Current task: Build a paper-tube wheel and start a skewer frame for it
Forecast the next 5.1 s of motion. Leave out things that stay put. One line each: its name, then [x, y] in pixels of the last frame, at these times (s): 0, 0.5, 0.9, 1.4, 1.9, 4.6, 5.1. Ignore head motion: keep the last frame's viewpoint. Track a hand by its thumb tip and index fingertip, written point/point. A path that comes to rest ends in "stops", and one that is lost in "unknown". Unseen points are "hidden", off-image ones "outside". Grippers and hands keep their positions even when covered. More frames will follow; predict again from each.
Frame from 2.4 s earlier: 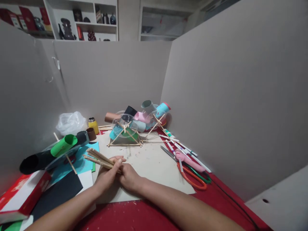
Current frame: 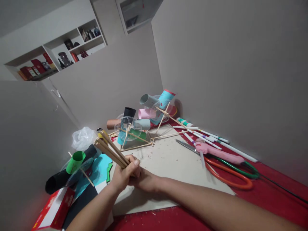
bundle of wooden skewers: [116, 155] [114, 150] [109, 158] [110, 157] hidden [118, 148] [119, 148]
left hand: [137, 161]/[132, 172] [130, 151]/[127, 167] [128, 152]/[127, 170] [125, 150]/[125, 164] unknown

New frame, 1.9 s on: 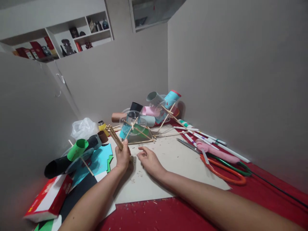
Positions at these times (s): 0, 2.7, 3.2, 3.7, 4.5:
bundle of wooden skewers: hidden [121, 139] [123, 139] [125, 139] [130, 138]
right hand: [139, 155]/[137, 149] [144, 131]/[145, 129] unknown

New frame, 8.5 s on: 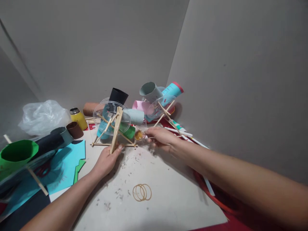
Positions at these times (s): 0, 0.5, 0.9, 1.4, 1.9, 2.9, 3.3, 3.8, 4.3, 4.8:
bundle of wooden skewers: [116, 132] [115, 134] [104, 139] [93, 158] [95, 174] [92, 178] [107, 182] [107, 181] [97, 176] [91, 173]
clear bag of rubber bands: [141, 136] [155, 156] [137, 164] [125, 179] [129, 205] [123, 217] [133, 218] [131, 224] [123, 209] [120, 201]
left hand: [122, 147]/[123, 150] [121, 152]/[120, 158] [121, 156]/[125, 161] [120, 181]/[112, 175] [122, 199]/[114, 196] [118, 206]/[113, 200] [129, 213]/[123, 205] [128, 212]/[124, 207] [116, 194]/[113, 194] [112, 192]/[109, 193]
right hand: [144, 133]/[146, 134] [165, 164]/[165, 166] [150, 183]/[146, 179] [170, 185]/[164, 157] [155, 193]/[151, 172] [143, 224]/[129, 200] [137, 227]/[132, 213] outside/[140, 216] [146, 206]/[152, 204] [155, 195]/[158, 195]

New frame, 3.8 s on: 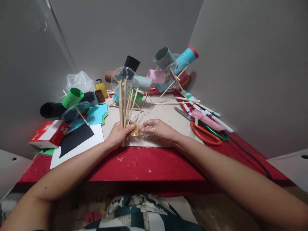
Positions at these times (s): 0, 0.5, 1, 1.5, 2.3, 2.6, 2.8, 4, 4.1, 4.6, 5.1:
bundle of wooden skewers: [125, 110] [119, 111] [115, 107] [115, 106] [122, 109] [124, 109] [127, 109] [127, 113] [125, 111] [125, 112] [130, 114]
clear bag of rubber bands: [138, 131] [133, 126] [132, 124] [134, 124] [176, 92] [191, 81] [194, 86] hidden hidden hidden hidden
pair of wooden skewers: hidden hidden hidden hidden hidden hidden hidden [142, 110] [141, 110] [143, 119] [156, 124]
left hand: [136, 125]/[134, 127] [130, 121]/[128, 122] [127, 119]/[125, 120] [128, 119]/[126, 121] [130, 122]/[131, 123] [130, 123]/[132, 124] [132, 124]/[133, 125] [134, 123]/[137, 136] [133, 122]/[135, 137] [133, 122]/[137, 134] [133, 124]/[138, 136]
right hand: [140, 130]/[143, 130] [147, 122]/[151, 123] [154, 118]/[156, 120] [153, 109]/[152, 120] [185, 93]/[189, 95] [202, 79]/[205, 81] [202, 83]/[204, 85] [133, 115]/[136, 118] [134, 114]/[137, 117] [145, 111]/[149, 113] [151, 111]/[155, 114]

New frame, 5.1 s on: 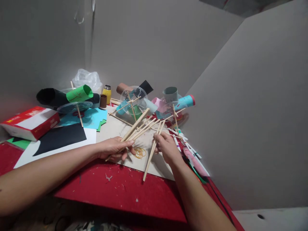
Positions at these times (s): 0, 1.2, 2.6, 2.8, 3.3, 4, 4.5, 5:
bundle of wooden skewers: [135, 131] [137, 133] [140, 131] [140, 134] [139, 137] [137, 132] [132, 138] [138, 148]
pair of wooden skewers: [154, 148] [150, 160] stops
small bunch of wooden skewers: hidden hidden [150, 140] [148, 145] [145, 151] [162, 144] [156, 162] [154, 163]
left hand: [136, 142]/[135, 155] [134, 143]/[127, 151] [131, 140]/[127, 146] [130, 142]/[126, 145] [123, 141]/[124, 141] [131, 141]/[131, 146] [134, 145]/[135, 147] [138, 154]/[144, 159]
right hand: [154, 135]/[155, 138] [151, 134]/[149, 140] [159, 133]/[156, 137] [159, 133]/[156, 135] [151, 133]/[149, 139] [172, 130]/[173, 137] [152, 136]/[149, 135] [145, 139]/[149, 143]

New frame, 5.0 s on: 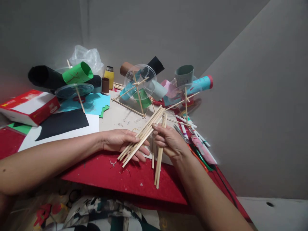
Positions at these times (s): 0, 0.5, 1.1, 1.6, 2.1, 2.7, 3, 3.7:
bundle of wooden skewers: [143, 135] [143, 136] [137, 132] [140, 133] [143, 121] [144, 132] [142, 116] [140, 116]
small bunch of wooden skewers: [161, 150] [164, 148] [170, 144] [164, 147] [166, 145] [166, 143] [184, 134] [204, 134]
left hand: [143, 140]/[149, 146] [142, 139]/[148, 145] [141, 138]/[145, 143] [143, 141]/[144, 143] [138, 135]/[136, 138] [144, 140]/[143, 140] [136, 129]/[136, 134] [128, 124]/[131, 121]
right hand: [151, 125]/[156, 129] [156, 125]/[160, 129] [162, 122]/[168, 126] [153, 124]/[152, 126] [159, 120]/[157, 125] [158, 120]/[160, 126] [187, 111]/[187, 120] [221, 103]/[208, 117]

